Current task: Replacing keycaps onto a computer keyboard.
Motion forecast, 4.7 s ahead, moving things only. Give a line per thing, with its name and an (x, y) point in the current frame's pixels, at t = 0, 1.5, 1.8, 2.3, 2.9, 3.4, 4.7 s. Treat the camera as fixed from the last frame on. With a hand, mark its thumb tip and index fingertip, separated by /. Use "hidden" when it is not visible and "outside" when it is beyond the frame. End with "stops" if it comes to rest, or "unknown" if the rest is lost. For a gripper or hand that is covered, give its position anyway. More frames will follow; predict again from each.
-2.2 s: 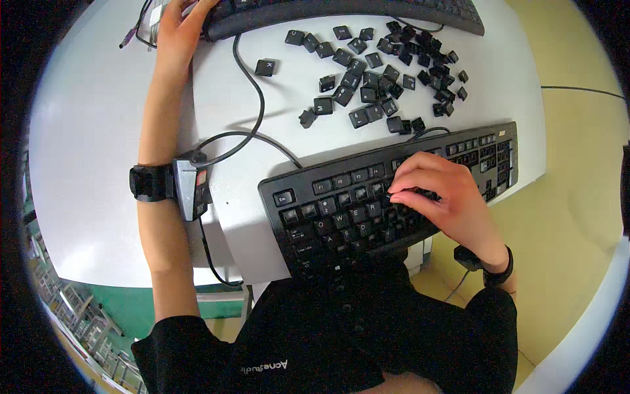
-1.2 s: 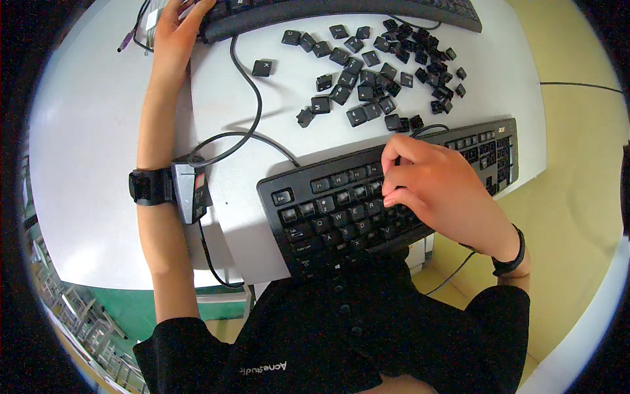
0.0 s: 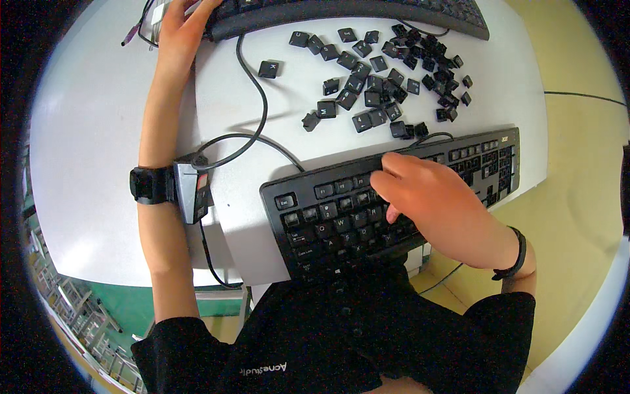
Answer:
black Y keycap: (371, 36) (398, 84) (412, 198) (404, 206) (405, 205) (407, 204) hidden
right hand: (399, 205)/(392, 194) (412, 96)/(407, 80) (417, 206)/(417, 194) (415, 213)/(413, 204) (417, 203)/(416, 202) (420, 212)/(421, 208) (403, 196)/(399, 187)

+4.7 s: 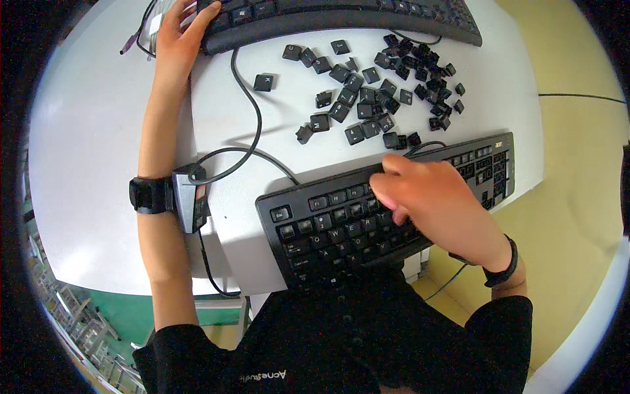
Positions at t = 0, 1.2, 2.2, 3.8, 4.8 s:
black U keycap: (292, 52) (399, 191) (411, 210) (412, 212) hidden
right hand: (397, 207)/(393, 198) (404, 199)/(407, 187) (421, 218)/(417, 212) (422, 217)/(425, 211) (412, 202)/(407, 187)

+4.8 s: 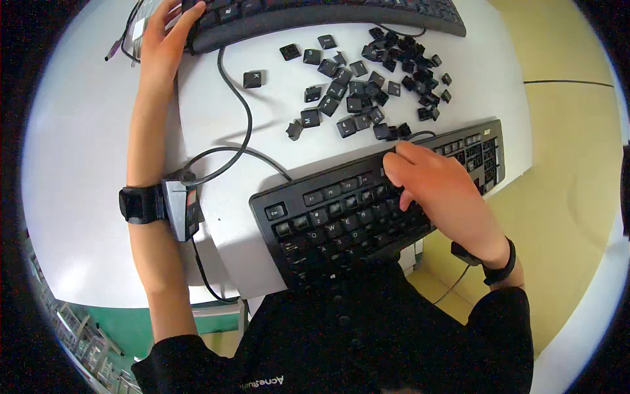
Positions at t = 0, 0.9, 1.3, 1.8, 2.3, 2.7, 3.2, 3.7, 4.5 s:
black I keycap: (404, 130) (418, 169) (423, 184) (429, 187) (429, 182) (417, 192) (416, 194) (405, 199) (405, 199)
right hand: (404, 192)/(399, 177) (404, 143)/(398, 129) (424, 191)/(425, 178) (430, 195)/(429, 178) (433, 188)/(429, 178) (423, 194)/(421, 186) (421, 194)/(422, 188) (426, 192)/(422, 191) (415, 180)/(417, 174)

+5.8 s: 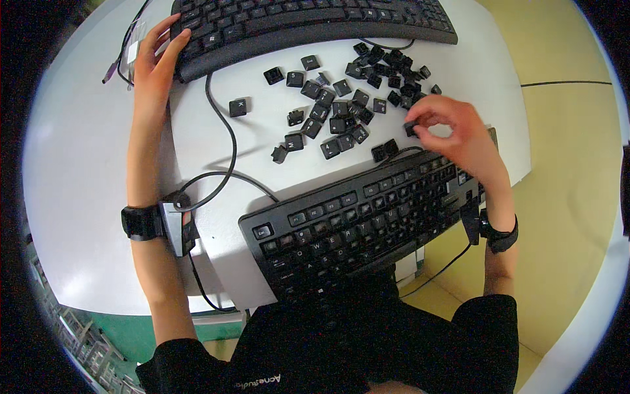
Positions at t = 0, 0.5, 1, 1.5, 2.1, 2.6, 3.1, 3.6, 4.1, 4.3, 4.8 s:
black keycap: (411, 128) (390, 120) (390, 120) hidden hidden hidden hidden hidden hidden hidden hidden
black keycap: (390, 148) (390, 148) (392, 144) (391, 131) hidden hidden hidden hidden hidden hidden hidden
black keycap: (378, 154) (378, 154) (378, 154) (378, 154) (377, 155) (383, 135) (378, 138) stops
right hand: (415, 132)/(415, 118) (407, 148)/(403, 140) (400, 150)/(393, 136) (398, 142)/(392, 128) (395, 153)/(388, 145) (392, 143)/(386, 132) (389, 128)/(385, 122) (374, 124)/(368, 113) (378, 111)/(366, 105) (366, 124)/(351, 119) (363, 127)/(359, 114)

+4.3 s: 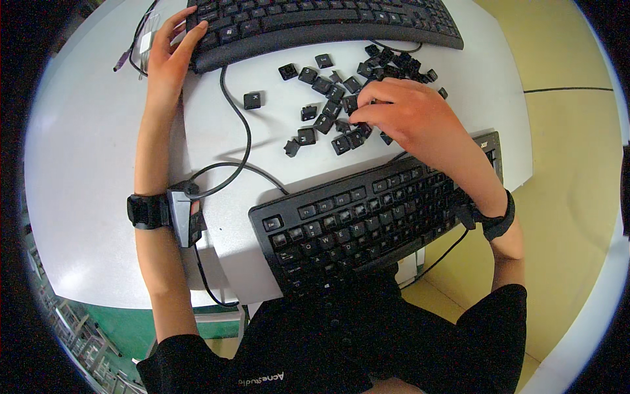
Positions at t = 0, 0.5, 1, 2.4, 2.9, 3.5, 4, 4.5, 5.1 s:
black keycap: (287, 72) (287, 72) (287, 72) (291, 72) (283, 90) (276, 81) stops
right hand: (376, 123)/(363, 117) (373, 126)/(370, 113) (372, 125)/(368, 114) (294, 76)/(295, 60) (288, 86)/(284, 80) (415, 73)/(410, 65) (405, 93)/(404, 83) (408, 91)/(405, 83) (415, 96)/(411, 83)

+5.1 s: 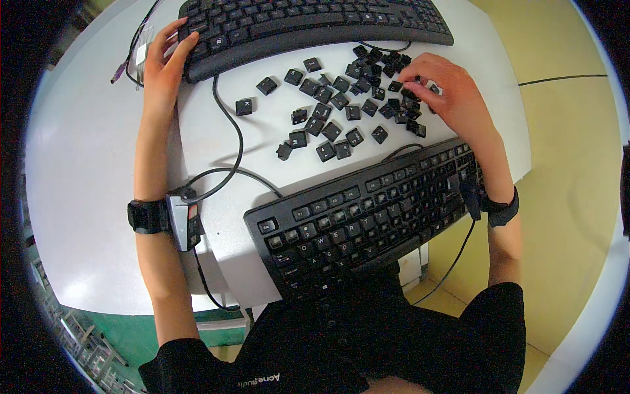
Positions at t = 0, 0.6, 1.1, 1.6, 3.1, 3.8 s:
black O keycap: hidden (409, 178) (417, 191) (417, 197) (404, 205) (404, 205)
right hand: (406, 94)/(402, 82) (414, 171)/(415, 161) (419, 198)/(421, 187) (424, 200)/(424, 193) (422, 186)/(416, 169) (423, 187)/(408, 166)

